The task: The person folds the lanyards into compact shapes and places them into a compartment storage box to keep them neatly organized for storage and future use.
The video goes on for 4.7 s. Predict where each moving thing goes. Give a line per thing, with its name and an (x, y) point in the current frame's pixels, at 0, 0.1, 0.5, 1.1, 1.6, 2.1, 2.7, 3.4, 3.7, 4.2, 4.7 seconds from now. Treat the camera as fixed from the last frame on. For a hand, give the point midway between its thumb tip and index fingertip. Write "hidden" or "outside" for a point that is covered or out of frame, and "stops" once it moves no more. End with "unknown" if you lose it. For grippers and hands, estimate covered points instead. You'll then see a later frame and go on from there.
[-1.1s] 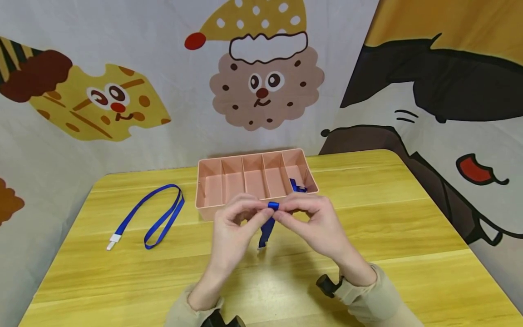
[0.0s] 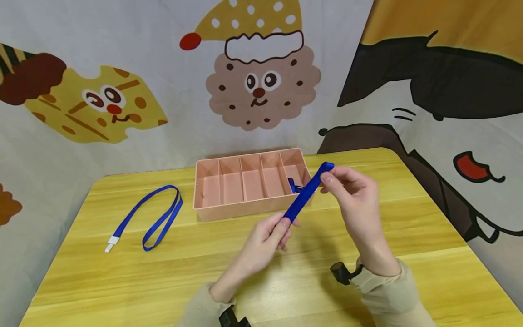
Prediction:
blue lanyard with white clip: (306, 194) (306, 194) (305, 196) (307, 197) (300, 209) (298, 210) (298, 214) (298, 212) (298, 209) (296, 205) (297, 209)
right hand: (322, 177) (323, 174) (326, 171) (327, 171) (312, 180) (310, 183) (309, 186) (314, 180) stops

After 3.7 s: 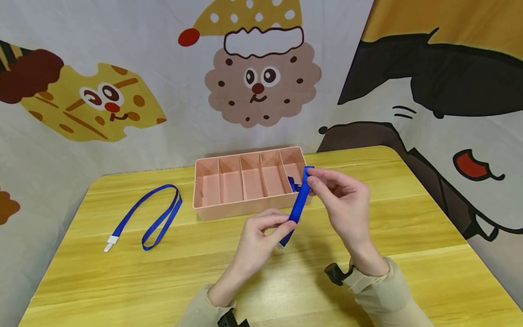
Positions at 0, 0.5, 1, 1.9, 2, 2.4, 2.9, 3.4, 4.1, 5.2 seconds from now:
blue lanyard with white clip: (298, 206) (297, 203) (297, 207) (274, 200) (271, 198) (259, 202) (255, 209) (249, 211) (244, 211) (243, 212)
left hand: (298, 224) (294, 222) (294, 227) (270, 208) (268, 206) (257, 202) (252, 198) (245, 194) (241, 192) (240, 191)
right hand: (311, 177) (312, 176) (312, 177) (295, 185) (290, 188) (274, 201) (262, 213) (255, 221) (251, 227) (251, 224)

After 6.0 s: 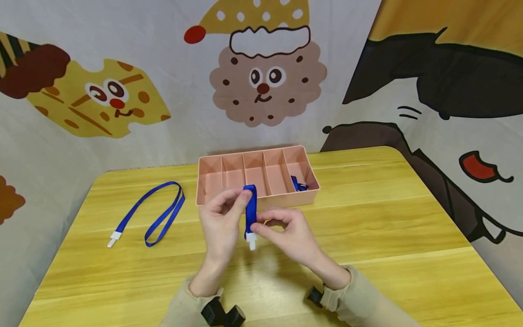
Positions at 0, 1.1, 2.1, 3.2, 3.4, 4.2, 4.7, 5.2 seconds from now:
blue lanyard with white clip: (251, 212) (253, 210) (269, 196) (282, 209) (286, 206) (283, 205) (280, 206) (276, 210)
left hand: (249, 192) (252, 194) (267, 198) (284, 211) (286, 211) (283, 210) (281, 208) (276, 207)
right hand: (253, 225) (253, 225) (268, 212) (288, 201) (291, 197) (289, 196) (286, 198) (283, 201)

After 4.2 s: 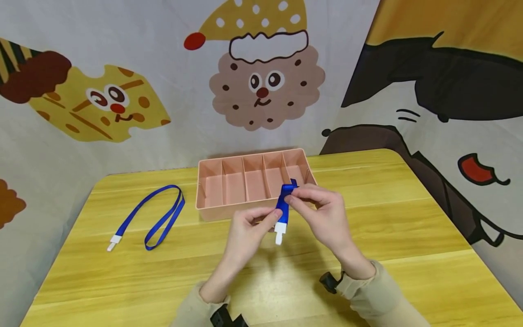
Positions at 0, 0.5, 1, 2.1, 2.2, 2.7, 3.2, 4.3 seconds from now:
blue lanyard with white clip: (283, 208) (279, 209) (276, 214) (274, 213) (274, 213) (274, 216) (274, 212) (281, 206)
left hand: (282, 213) (280, 211) (275, 210) (272, 206) (272, 205) (274, 206) (277, 209) (284, 208)
right hand: (289, 200) (286, 201) (282, 204) (282, 207) (282, 207) (281, 209) (282, 204) (286, 200)

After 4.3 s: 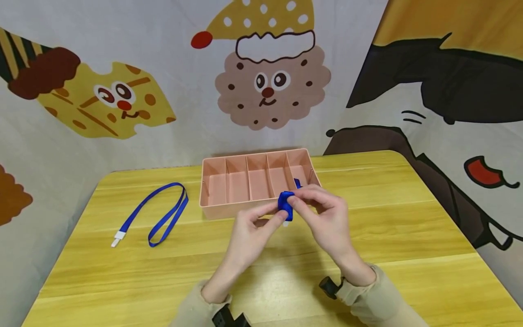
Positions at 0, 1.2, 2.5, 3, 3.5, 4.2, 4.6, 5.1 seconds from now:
blue lanyard with white clip: (285, 205) (281, 203) (286, 199) (287, 198) (288, 196) (286, 170) (282, 163) (279, 173)
left hand: (288, 208) (286, 209) (227, 191) (193, 187) (201, 193) stops
right hand: (290, 199) (286, 201) (290, 196) (291, 195) (292, 194) (287, 163) (281, 158) (277, 169)

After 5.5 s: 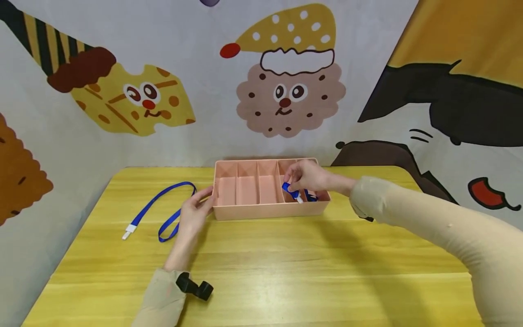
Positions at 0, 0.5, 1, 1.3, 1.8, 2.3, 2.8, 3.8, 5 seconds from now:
left hand: (214, 193) (213, 192) (214, 192) (213, 192) (213, 192) (213, 192) (213, 192) (213, 193) (200, 200)
right hand: (289, 186) (287, 185) (287, 191) (287, 191) (286, 194) (287, 196) (287, 196) (286, 189) (256, 202)

